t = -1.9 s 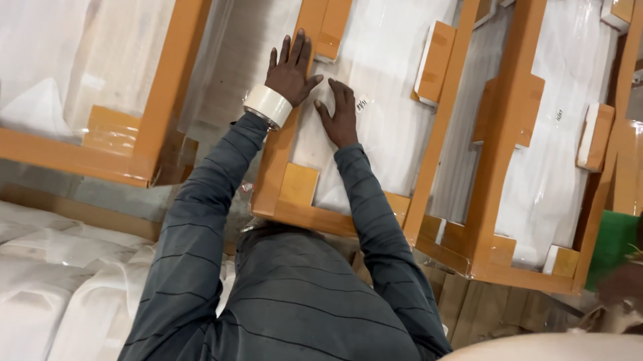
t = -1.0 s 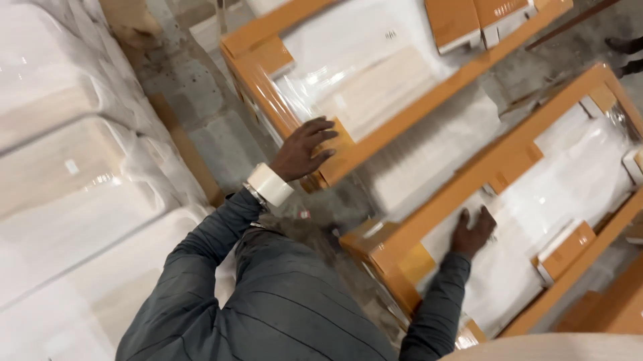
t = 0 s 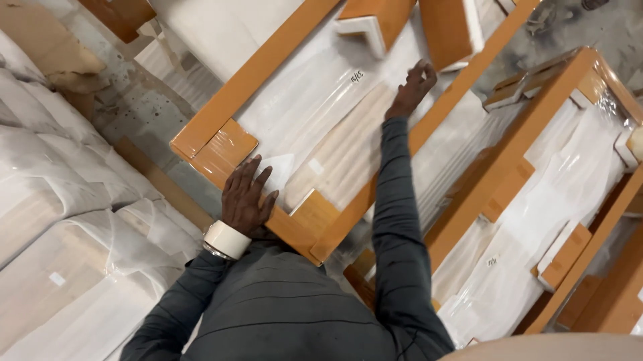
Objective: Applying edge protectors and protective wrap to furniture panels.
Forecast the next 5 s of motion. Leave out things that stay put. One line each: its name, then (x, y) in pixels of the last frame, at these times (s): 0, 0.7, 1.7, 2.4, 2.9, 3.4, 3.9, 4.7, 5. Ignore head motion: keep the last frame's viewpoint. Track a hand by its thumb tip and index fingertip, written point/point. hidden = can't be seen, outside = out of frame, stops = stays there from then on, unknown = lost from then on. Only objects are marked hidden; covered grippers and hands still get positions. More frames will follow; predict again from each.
orange foam-lined edge protector: (374, 20) (359, 33) (350, 49) (353, 60) stops
orange foam-lined edge protector: (449, 32) (449, 32) (449, 32) (413, 72) (358, 94) (367, 131) (413, 147) (438, 136) (436, 133)
left hand: (275, 192)/(268, 167) (270, 134)/(268, 118) (313, 43)/(302, 36) (321, 71)/(320, 43) (334, 120)/(341, 79) (352, 155)/(351, 108) (409, 172)/(412, 131) (440, 167)/(453, 144) (432, 169)/(447, 141)
right hand: (424, 63)/(424, 61) (344, 49)/(377, 53) (345, 67)/(366, 59) (419, 90)/(449, 70) (395, 122)/(394, 113) (411, 184)/(439, 186) (422, 193)/(434, 186) (423, 191)/(439, 183) (420, 185)/(435, 179)

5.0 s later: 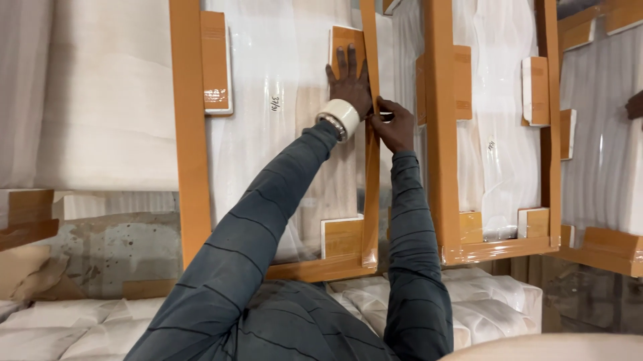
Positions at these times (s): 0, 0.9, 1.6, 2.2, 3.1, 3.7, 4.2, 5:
orange foam-lined edge protector: (347, 60) (344, 55) (192, 196) stops
left hand: (371, 90)/(363, 55) (381, 79)/(369, 51) (173, 153)/(147, 148) (148, 236)/(118, 206) outside outside outside outside
right hand: (374, 113)/(381, 96) (358, 121)/(369, 103) (342, 91)/(354, 70) (320, 112)/(331, 95) outside outside outside outside

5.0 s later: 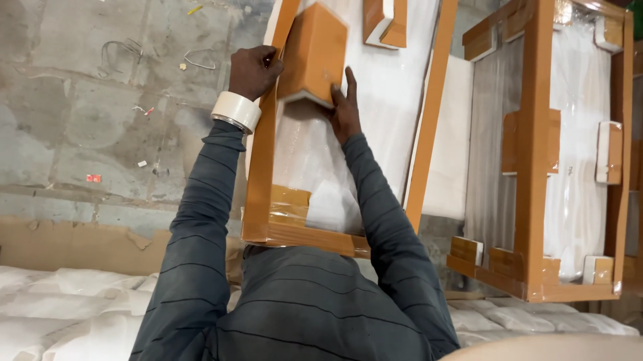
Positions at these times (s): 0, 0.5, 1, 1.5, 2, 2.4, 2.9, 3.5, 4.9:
orange foam-lined edge protector: (313, 55) (311, 37) (316, 30) (323, 44) stops
orange foam-lined edge protector: (385, 22) (385, 22) (385, 22) (378, 16) (377, 74) (402, 91) (430, 84) (424, 96) (417, 69)
left hand: (280, 59)/(274, 47) (276, 57)/(273, 45) (296, 72)/(289, 49) (316, 89)/(300, 50) (365, 109)/(343, 68) (392, 120)/(369, 80) (426, 119)/(410, 75) (425, 126)/(426, 83) (457, 98)/(436, 61)
right hand: (336, 80)/(346, 63) (324, 50)/(335, 37) (316, 42)/(331, 25) (371, 30)/(379, 8) (391, 118)/(396, 98) (425, 136)/(442, 123) (444, 136)/(450, 121) (441, 130)/(448, 119) (434, 132)/(441, 116)

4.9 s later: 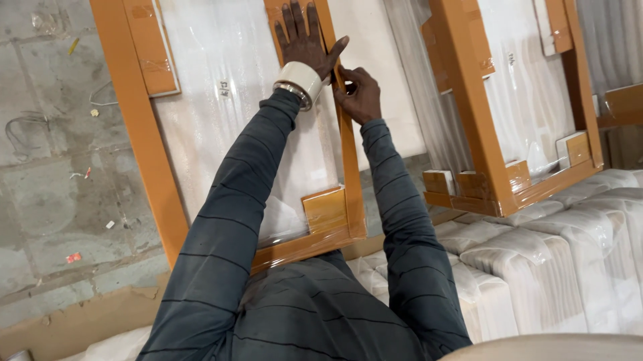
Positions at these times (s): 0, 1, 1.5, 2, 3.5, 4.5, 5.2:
orange foam-lined edge protector: (153, 50) (153, 50) (153, 50) (153, 50) (240, 88) stops
orange foam-lined edge protector: (291, 25) (295, 24) (306, 25) (302, 19) (360, 88) stops
left hand: (347, 41)/(309, 6) (318, 61)/(300, 31) (325, 78)/(316, 39) (322, 73)/(311, 35) (174, 309)/(150, 304) (172, 302)/(149, 296) (120, 277)/(96, 277)
right hand: (338, 91)/(340, 68) (321, 86)/(338, 54) (317, 99)/(342, 50) (325, 96)/(343, 52) (232, 82)/(242, 49) (235, 94)/(247, 53) (212, 164)/(199, 117)

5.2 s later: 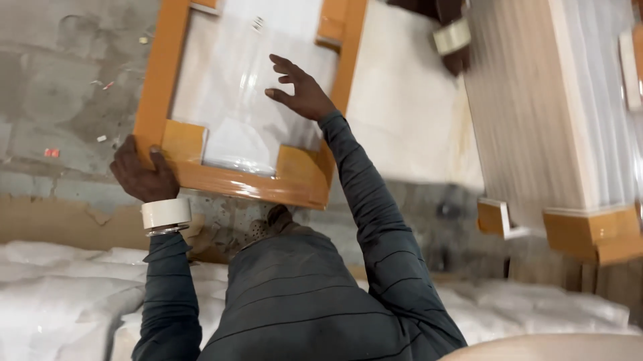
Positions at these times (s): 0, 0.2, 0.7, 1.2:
left hand: (152, 146)/(132, 138) (145, 140)/(125, 129) (142, 139)/(121, 127) (142, 141)/(121, 126)
right hand: (266, 95)/(273, 56) (294, 127)/(304, 95) (301, 171)/(322, 148) (300, 172)/(320, 148)

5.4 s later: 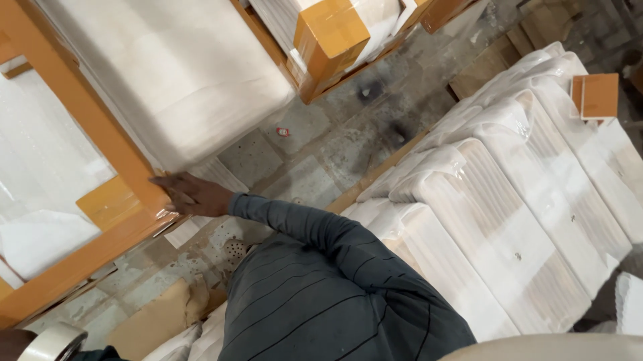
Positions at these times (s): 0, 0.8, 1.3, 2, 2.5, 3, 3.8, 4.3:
left hand: (137, 337)/(94, 340) (226, 205)/(226, 204) (319, 87)/(302, 64) (346, 56)/(330, 40) (347, 54)/(329, 40) (330, 50)/(319, 34) (301, 101)/(314, 100) (309, 66)/(288, 59)
right hand: (167, 209)/(151, 178) (342, 209)/(340, 208) (356, 195)/(353, 193) (412, 103)/(410, 99) (398, 61)/(396, 57) (455, 1)/(430, 35) (373, 77)/(370, 85) (427, 76)/(422, 80)

